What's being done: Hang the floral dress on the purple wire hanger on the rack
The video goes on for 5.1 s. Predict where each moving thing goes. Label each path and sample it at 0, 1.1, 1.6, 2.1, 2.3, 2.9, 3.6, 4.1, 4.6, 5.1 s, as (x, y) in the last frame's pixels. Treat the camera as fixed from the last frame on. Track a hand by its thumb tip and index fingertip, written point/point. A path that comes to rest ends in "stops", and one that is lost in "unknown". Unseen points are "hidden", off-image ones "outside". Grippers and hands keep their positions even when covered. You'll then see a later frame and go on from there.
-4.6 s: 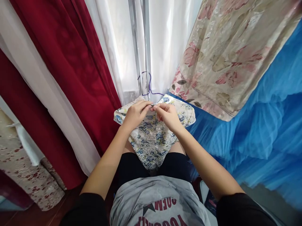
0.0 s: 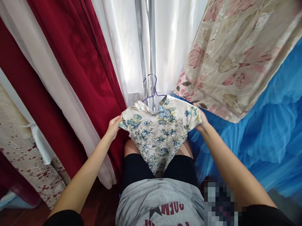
white and blue floral dress: (158, 131) hidden hidden (144, 135) (144, 133) (145, 134) (147, 133) (148, 130) (150, 130) (150, 131)
purple wire hanger: (156, 99) hidden hidden (147, 107) stops

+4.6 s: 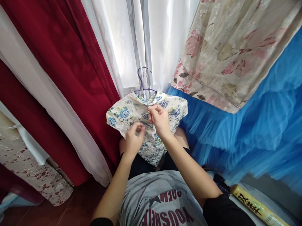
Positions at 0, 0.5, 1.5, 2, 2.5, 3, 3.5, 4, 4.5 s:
white and blue floral dress: (147, 124) (147, 126) (149, 126) (141, 121) (158, 132) (161, 153) (177, 147) (146, 127) (152, 126)
left hand: (145, 128)/(145, 128) (144, 106)/(145, 108) (137, 88)/(135, 94) (97, 98)/(98, 101) (139, 119)/(140, 122) (163, 128)/(162, 128) (164, 155)/(157, 154) (115, 123)/(118, 126) (118, 115)/(121, 116)
right hand: (148, 108)/(149, 112) (148, 108)/(150, 113) (147, 111)/(150, 115) (139, 126)/(142, 129) (155, 136)/(157, 139) (161, 144)/(160, 146) (182, 124)/(184, 124) (156, 100)/(153, 98) (157, 101)/(157, 104)

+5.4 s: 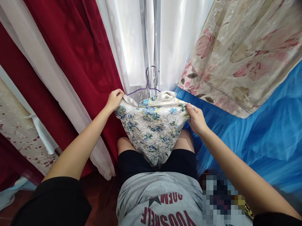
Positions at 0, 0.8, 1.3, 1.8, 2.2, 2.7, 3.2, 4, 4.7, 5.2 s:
white and blue floral dress: (153, 126) (99, 156) (129, 142) (152, 123) (160, 128) (156, 128) (159, 126) (155, 123) (158, 126) (166, 130)
purple wire hanger: (148, 92) (100, 122) (144, 117) (158, 89) (163, 97) stops
left hand: (124, 94)/(124, 97) (117, 91)/(125, 103) (164, 108)/(167, 108) unknown
right hand: (190, 103)/(178, 106) (151, 134)/(141, 113) (170, 133)/(169, 112) (182, 106)/(184, 89) (178, 125)/(180, 110) (156, 142)/(158, 147) (157, 147)/(159, 153) (161, 94)/(161, 99) (160, 115)/(162, 120) (177, 134)/(176, 138)

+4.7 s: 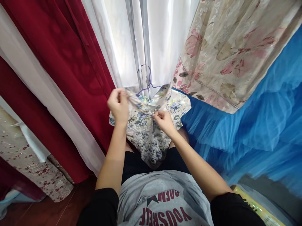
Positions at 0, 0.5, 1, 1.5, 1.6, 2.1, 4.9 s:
white and blue floral dress: (151, 126) (160, 128) (167, 150) (170, 159) (168, 152) (149, 132) hidden
left hand: (124, 90)/(126, 95) (134, 122)/(133, 126) (173, 129)/(176, 131) (159, 150)/(159, 157) (155, 150)/(151, 153) (120, 115)/(124, 116) unknown
right hand: (154, 115)/(156, 119) (171, 132)/(170, 136) (179, 135)/(166, 139) (165, 154)/(164, 153) (168, 146)/(169, 146) (165, 112)/(162, 109) (144, 167)/(133, 167)

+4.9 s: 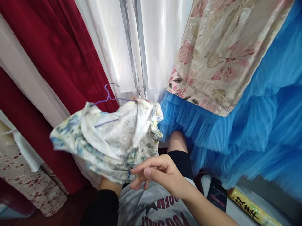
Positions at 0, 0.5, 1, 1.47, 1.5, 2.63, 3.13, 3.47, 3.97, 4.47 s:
white and blue floral dress: hidden hidden (138, 135) (142, 133) (142, 133) (143, 134) (144, 131) (146, 130) (156, 157) (176, 153)
right hand: (142, 172)/(131, 172) (151, 159)/(145, 166) (149, 147)/(153, 150) (152, 146)/(154, 152) (151, 146)/(154, 152) (143, 111)/(142, 113) (142, 122)/(144, 125) (145, 134)/(145, 137) (154, 158)/(151, 151) (175, 136)/(180, 138)

